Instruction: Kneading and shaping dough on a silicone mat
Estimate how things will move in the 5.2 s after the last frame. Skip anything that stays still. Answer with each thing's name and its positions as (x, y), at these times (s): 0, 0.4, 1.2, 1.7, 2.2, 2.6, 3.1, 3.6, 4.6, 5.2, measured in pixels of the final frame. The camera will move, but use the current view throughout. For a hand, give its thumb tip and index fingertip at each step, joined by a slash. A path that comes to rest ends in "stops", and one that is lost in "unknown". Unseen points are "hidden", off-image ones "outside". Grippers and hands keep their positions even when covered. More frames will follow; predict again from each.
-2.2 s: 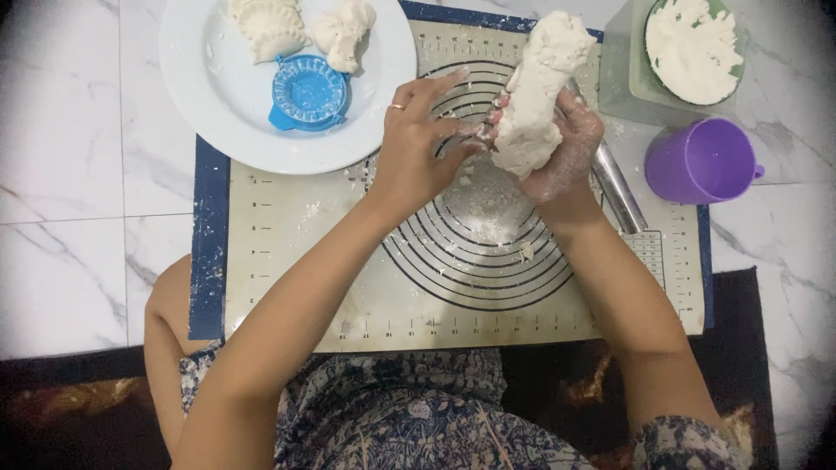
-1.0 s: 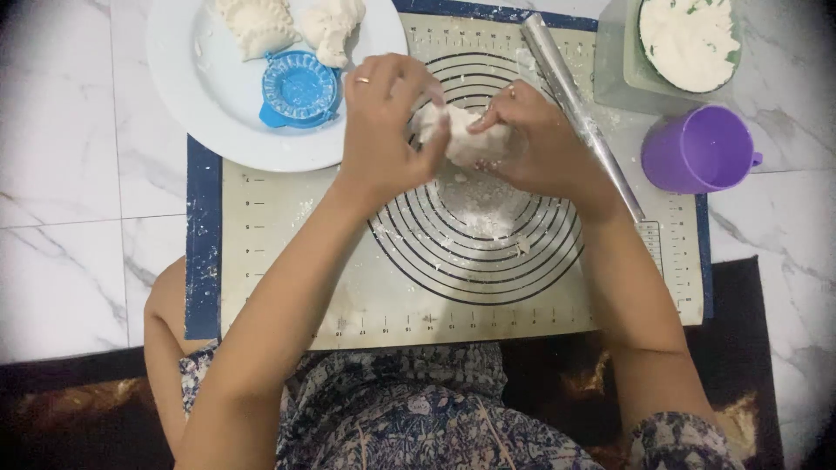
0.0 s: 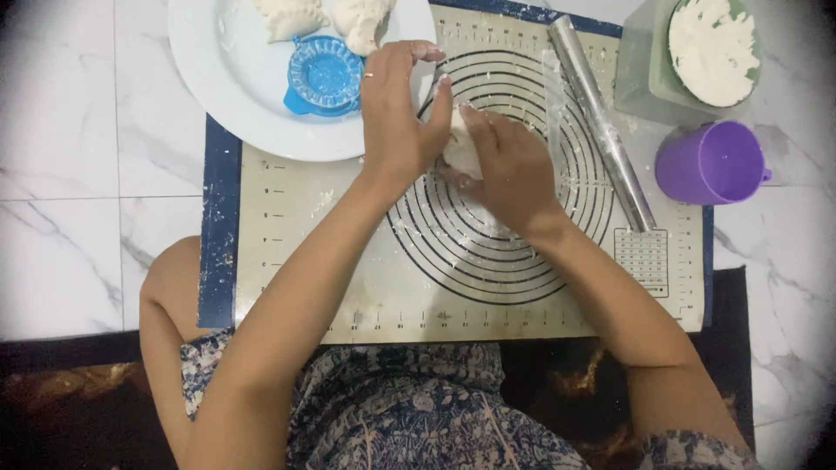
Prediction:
large lump of white dough: (464, 146) (474, 126) (512, 217) (519, 112) (478, 178) (471, 161) (485, 186) (473, 129) (500, 199) (499, 130)
left hand: (443, 85)/(438, 52) (452, 95)/(449, 61) (466, 105)/(467, 73) (467, 100)/(466, 73) (477, 106)/(483, 81) (410, 83)/(431, 59) (409, 84)/(427, 57) (413, 85)/(428, 55) (504, 228)/(500, 172) (524, 148)/(487, 113)
right hand: (445, 163)/(467, 110) (465, 142)/(479, 101) (490, 218)/(529, 186) (499, 121)/(519, 99) (440, 223)/(462, 157) (454, 118)/(494, 60) (445, 184)/(475, 124) (466, 42)/(512, 2) (548, 143)/(557, 138) (578, 146)/(584, 139)

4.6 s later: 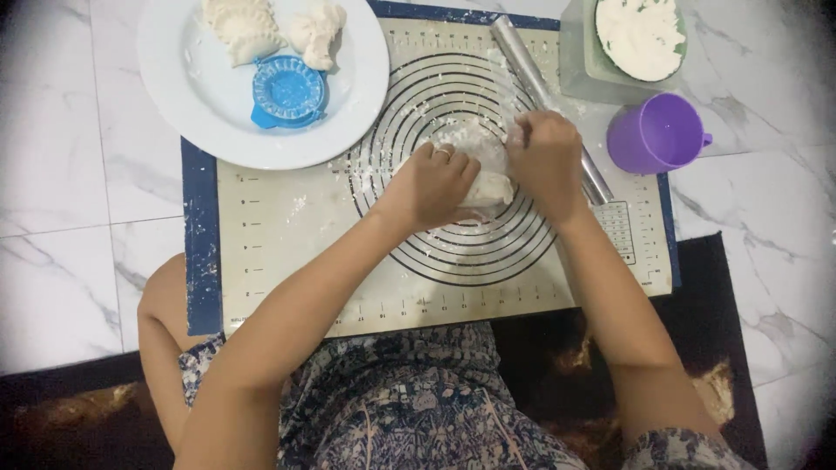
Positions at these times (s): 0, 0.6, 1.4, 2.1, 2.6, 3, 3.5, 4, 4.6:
large lump of white dough: (470, 187) (456, 119) (459, 142) (439, 147) (435, 148) (458, 113) (459, 137) (467, 133) (465, 153)
left hand: (477, 214)/(467, 161) (481, 133)/(443, 105) (471, 174)/(452, 112) (419, 106)/(420, 69) (410, 96)/(422, 66) (408, 98)/(416, 64) (423, 102)/(430, 63) (431, 110)/(439, 69) (425, 136)/(398, 63)
right hand: (510, 130)/(518, 125) (536, 130)/(539, 122) (499, 147)/(496, 138) (413, 182)/(431, 124) (414, 161)/(443, 142) (449, 129)/(467, 129) (449, 155)/(465, 140) (490, 115)/(465, 75) (458, 140)/(442, 140)

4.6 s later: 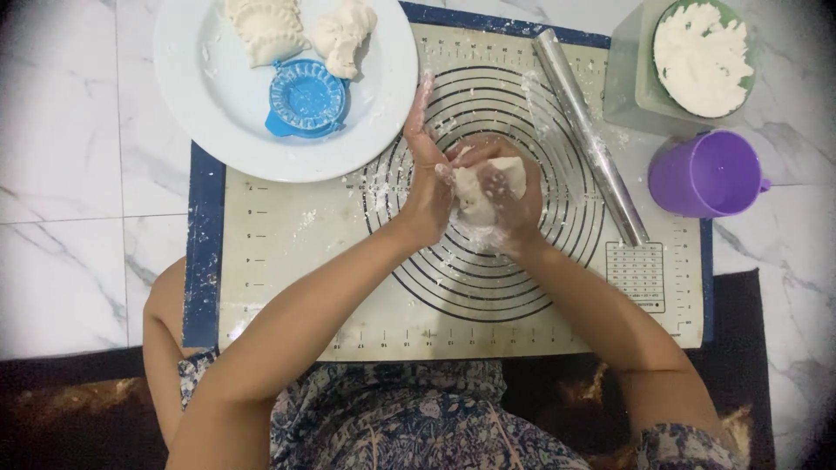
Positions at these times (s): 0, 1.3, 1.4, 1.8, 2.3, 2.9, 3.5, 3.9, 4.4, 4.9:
large lump of white dough: (486, 188) (537, 130) (523, 129) (490, 150) (487, 151) (477, 160) (478, 158) (470, 158) (477, 156) (477, 156)
left hand: (444, 169)/(423, 87) (427, 134)/(411, 71) (443, 135)/(417, 71) (478, 162)/(487, 112) (479, 189)/(495, 121) (468, 199)/(476, 117) (478, 204)/(472, 127) (474, 200)/(469, 132) (481, 190)/(469, 132) (478, 181)/(461, 136)
right hand: (479, 175)/(462, 170) (524, 98)/(538, 114) (491, 118)/(520, 110) (498, 127)/(512, 90) (469, 190)/(503, 88) (477, 176)/(483, 128) (494, 160)/(497, 118) (478, 125)/(472, 135) (486, 112)/(491, 139) (492, 111)/(493, 141)

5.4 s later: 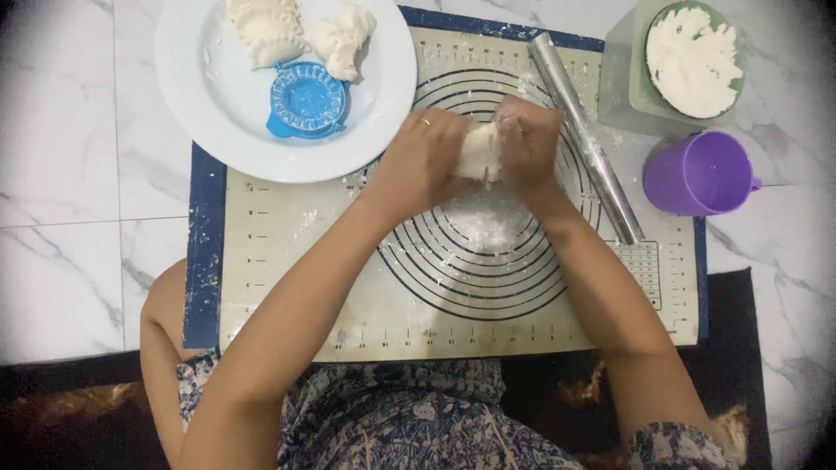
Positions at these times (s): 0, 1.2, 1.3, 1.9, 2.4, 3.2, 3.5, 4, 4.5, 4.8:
large lump of white dough: (478, 151) (465, 118) (461, 117) (467, 138) (468, 138) (486, 123) (493, 125) (477, 144) (477, 154) (479, 173)
left hand: (472, 182)/(470, 120) (436, 124)/(428, 69) (439, 125)/(429, 72) (449, 131)/(441, 78) (446, 128)/(438, 80) (460, 137)/(463, 73) (488, 145)/(469, 73) (493, 154)/(430, 66) (497, 170)/(403, 56) (469, 147)/(382, 41)
right hand: (502, 109)/(509, 138) (446, 54)/(467, 20) (446, 77)/(470, 31) (450, 133)/(466, 118) (458, 117)/(465, 117) (494, 111)/(488, 81) (527, 68)/(522, 17) (450, 40)/(452, 41) (445, 65)/(466, 33) (462, 94)/(467, 91)

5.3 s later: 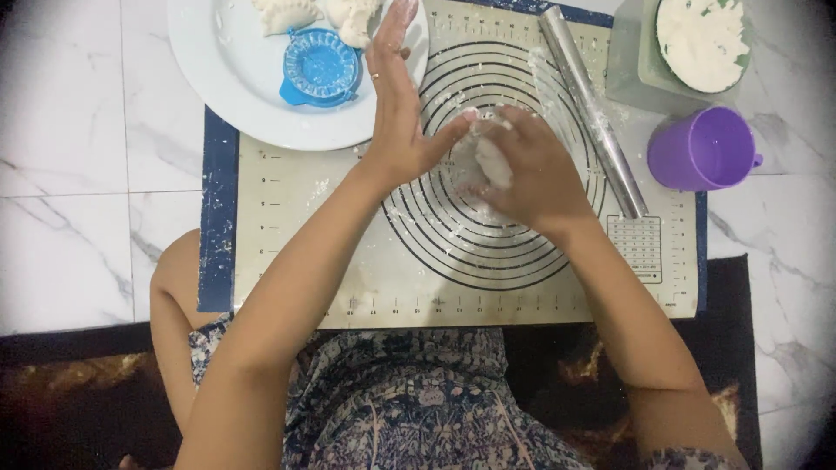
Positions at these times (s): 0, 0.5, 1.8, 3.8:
large lump of white dough: (494, 159) (507, 136) (464, 113) (497, 130)
left hand: (478, 113)/(411, 8) (485, 111)/(433, 19) (443, 83)/(415, 9) (473, 108)/(479, 94)
right hand: (459, 192)/(482, 122) (491, 143)/(506, 126) (438, 128)/(442, 81) (488, 132)/(482, 111)

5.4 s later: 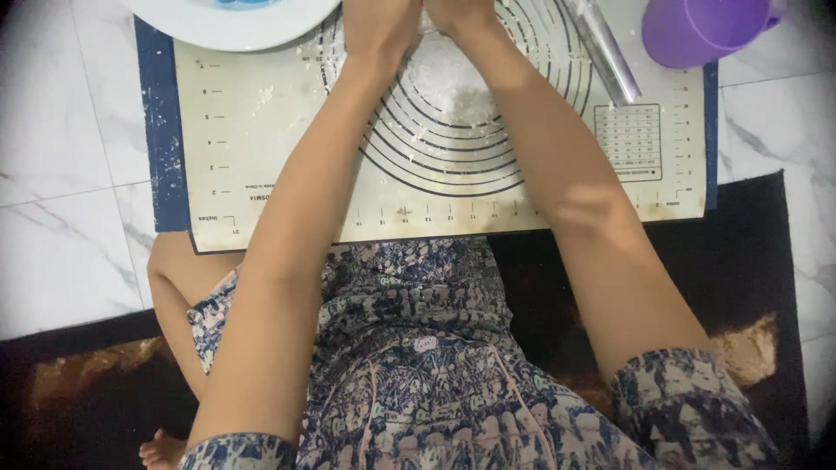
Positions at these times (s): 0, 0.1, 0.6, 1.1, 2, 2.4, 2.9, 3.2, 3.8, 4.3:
large lump of white dough: hidden hidden (427, 16) outside (460, 26) (475, 44) (454, 19) outside (463, 13) outside
left hand: outside outside outside/(414, 1) outside (476, 13)/(453, 13) (488, 25)/(450, 13) outside outside (465, 43)/outside (475, 29)/outside
right hand: outside/(429, 12) outside/(432, 11) outside/(444, 12) outside outside outside outside outside outside/(480, 0) outside

